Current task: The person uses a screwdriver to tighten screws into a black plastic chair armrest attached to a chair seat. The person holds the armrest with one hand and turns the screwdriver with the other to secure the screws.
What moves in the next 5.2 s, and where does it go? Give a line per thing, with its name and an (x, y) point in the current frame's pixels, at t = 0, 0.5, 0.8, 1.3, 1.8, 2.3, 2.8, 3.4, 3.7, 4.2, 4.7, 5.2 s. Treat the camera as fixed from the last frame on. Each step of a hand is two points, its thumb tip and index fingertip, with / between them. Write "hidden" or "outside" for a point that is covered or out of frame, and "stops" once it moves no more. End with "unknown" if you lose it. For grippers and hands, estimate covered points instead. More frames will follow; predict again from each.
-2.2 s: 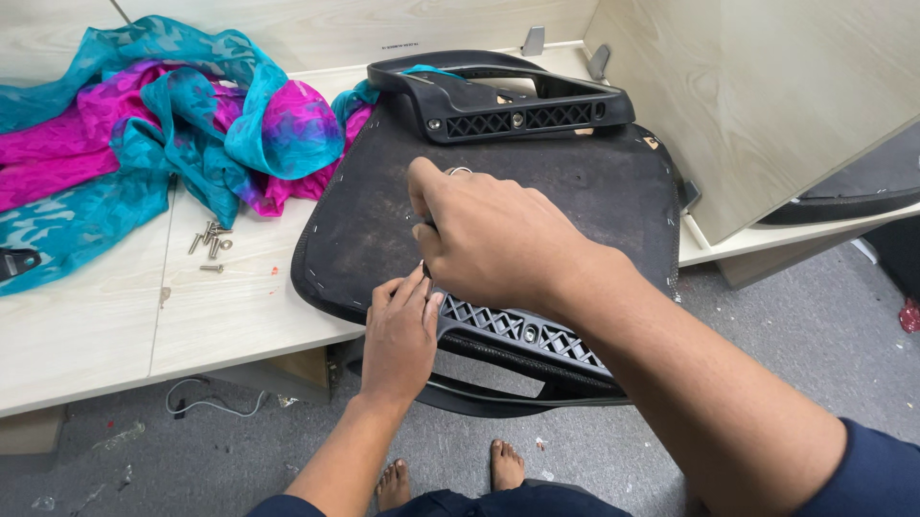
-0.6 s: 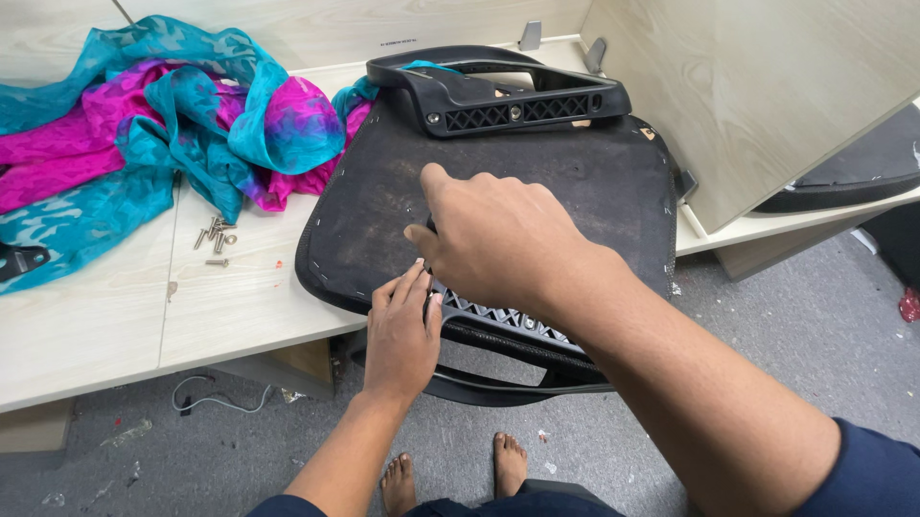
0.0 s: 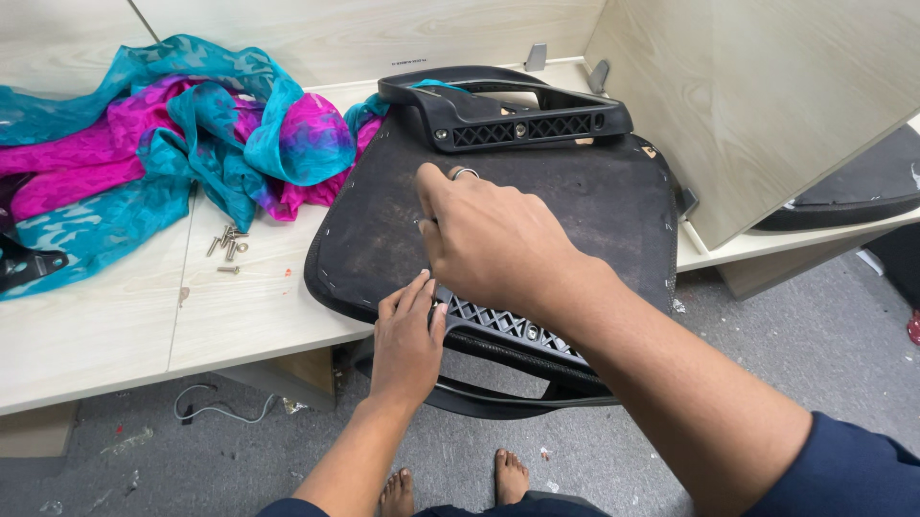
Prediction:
black-handled screwdriver: (441, 249) (443, 252) (444, 236) (437, 244) (437, 240) (434, 239) (431, 236) (426, 235) (435, 241) (436, 238) (438, 266) (431, 237)
left hand: (444, 308)/(431, 280) (444, 310)/(431, 282) (466, 320)/(430, 283) (479, 343)/(430, 284) (477, 342)/(431, 281) (476, 344)/(430, 281) (478, 344)/(430, 282) (478, 344)/(435, 283) (477, 345)/(431, 281) (477, 344)/(431, 281) (444, 311)/(435, 289) (440, 307)/(440, 300)
right hand: (427, 224)/(444, 209) (440, 235)/(464, 215) (437, 240)/(457, 217) (435, 256)/(459, 230) (435, 249)/(439, 205) (432, 254)/(444, 231) (426, 246)/(455, 223) (423, 240)/(443, 224) (428, 242)/(445, 227) (441, 247)/(454, 220) (434, 243)/(451, 231) (420, 237)/(452, 218)

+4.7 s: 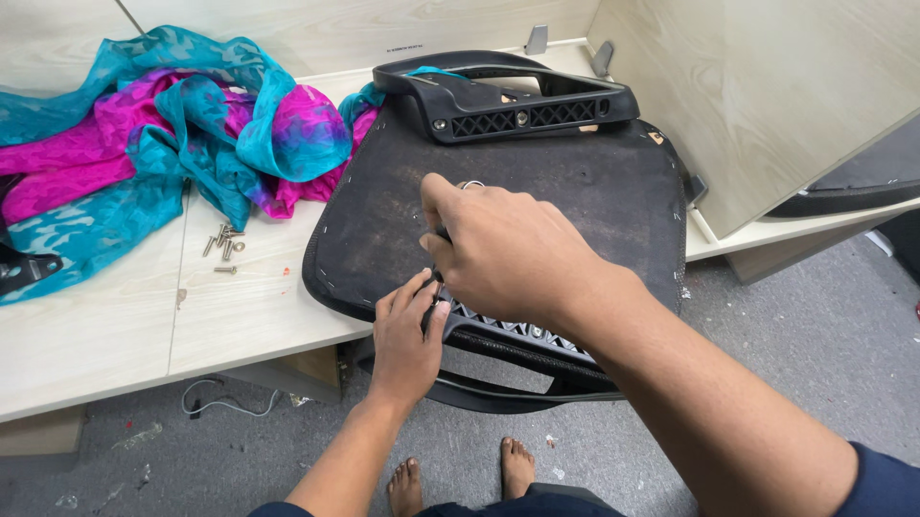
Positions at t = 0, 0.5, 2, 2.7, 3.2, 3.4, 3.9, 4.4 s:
black-handled screwdriver: (438, 266) (431, 236) (443, 251) (450, 267) (444, 254) (438, 242) (427, 238) (426, 235)
right hand: (434, 242)/(451, 229) (419, 236)/(452, 215) (434, 254)/(466, 232) (452, 239)/(480, 230) (441, 263)/(449, 218) (428, 241)/(443, 216) (424, 241)/(428, 216) (426, 247)/(417, 209)

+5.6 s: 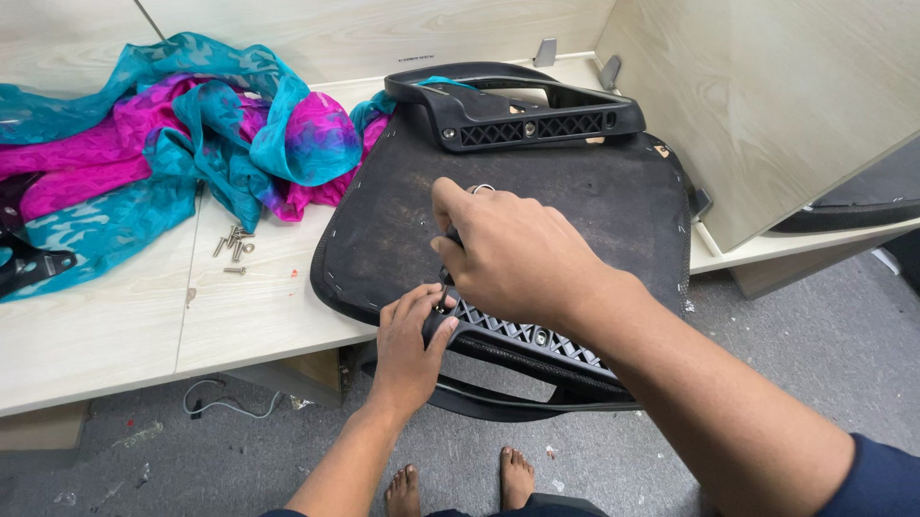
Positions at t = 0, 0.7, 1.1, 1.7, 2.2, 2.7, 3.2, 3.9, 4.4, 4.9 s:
black-handled screwdriver: (448, 267) (457, 268) (451, 269) (451, 251) (447, 249) (447, 242) (449, 249) (448, 245) (451, 272) (458, 257)
right hand: (446, 245)/(457, 229) (461, 252)/(477, 231) (446, 249)/(469, 232) (446, 260)/(456, 214) (439, 244)/(463, 228) (442, 246)/(468, 230) (446, 263)/(444, 232) (445, 247)/(458, 219) (454, 250)/(472, 242) (446, 254)/(471, 235)

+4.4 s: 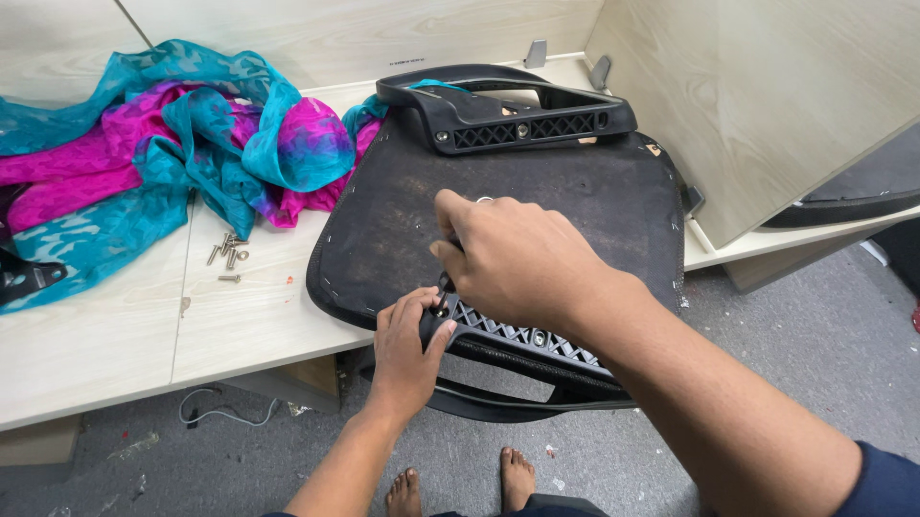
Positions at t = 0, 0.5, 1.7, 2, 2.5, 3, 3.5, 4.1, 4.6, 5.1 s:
black-handled screwdriver: (447, 276) (454, 260) (455, 264) (457, 271) (453, 270) (459, 262) (461, 269) (431, 293) (441, 284) hidden
left hand: (452, 328)/(439, 305) (452, 328)/(442, 306) (449, 330)/(435, 298) (450, 332)/(436, 298) (450, 332)/(434, 302) (453, 333)/(435, 303) (453, 333)/(436, 307) (457, 337)/(415, 312) (460, 338)/(418, 314) (455, 337)/(419, 303)
right hand: (450, 253)/(467, 245) (441, 257)/(466, 238) (449, 260)/(469, 232) (455, 244)/(475, 229) (441, 255)/(467, 229) (449, 284)/(479, 272) (463, 281)/(473, 257) (456, 291)/(468, 278) (449, 261)/(481, 259) (462, 284)/(476, 277)

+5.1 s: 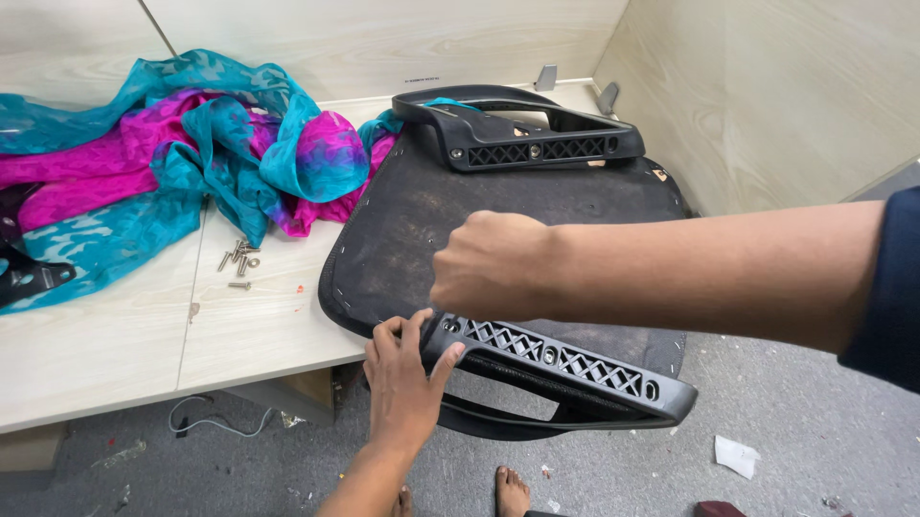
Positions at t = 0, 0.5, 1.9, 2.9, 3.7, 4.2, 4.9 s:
black-handled screwdriver: hidden hidden hidden hidden (445, 279) (395, 266) (402, 248)
left hand: (462, 348)/(425, 313) (459, 355)/(444, 326) (461, 350)/(436, 318) (459, 353)/(441, 322) (395, 366)/(397, 332) (325, 344)/(320, 319) (273, 303)/(256, 284)
right hand: (473, 296)/(487, 289) (472, 319)/(480, 312) (452, 301)/(465, 292) (457, 309)/(462, 295) (446, 289)/(454, 276) (399, 286)/(410, 262) (410, 272)/(415, 269)

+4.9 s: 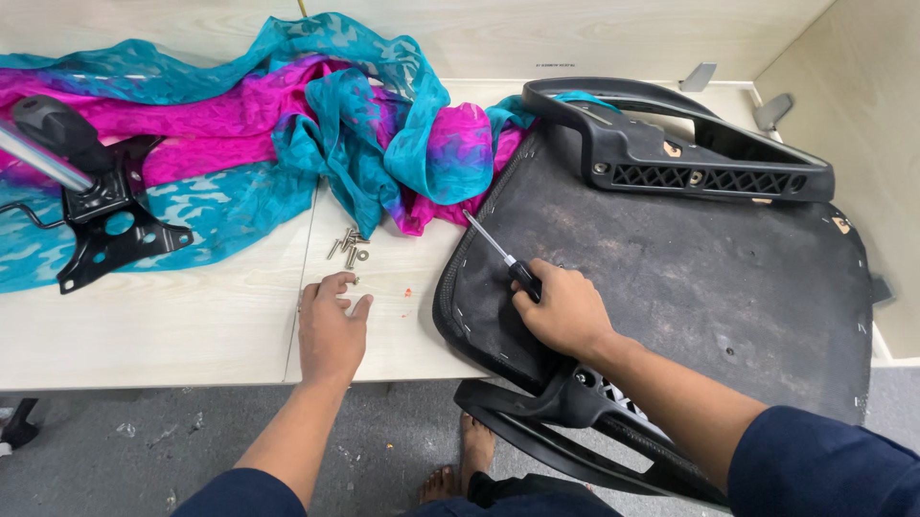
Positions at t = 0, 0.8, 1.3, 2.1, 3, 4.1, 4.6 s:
black-handled screwdriver: (513, 264) (514, 260) (513, 260) (512, 265) (584, 383) (771, 447) (811, 443)
silver screw with washer: hidden (348, 252) (358, 249) (416, 255) (563, 406) (745, 472) (785, 469)
left hand: (369, 300)/(354, 278) (353, 256)/(350, 256) (362, 258)/(356, 253) (425, 259)/(425, 241) (559, 411)/(541, 331) (669, 457)/(641, 465) (697, 469)/(667, 465)
right hand: (521, 294)/(524, 288) (524, 291)/(523, 285) (524, 294)/(520, 288) (521, 299)/(525, 294) (571, 415)/(570, 429) (768, 483)/(749, 475) (807, 477)/(793, 476)

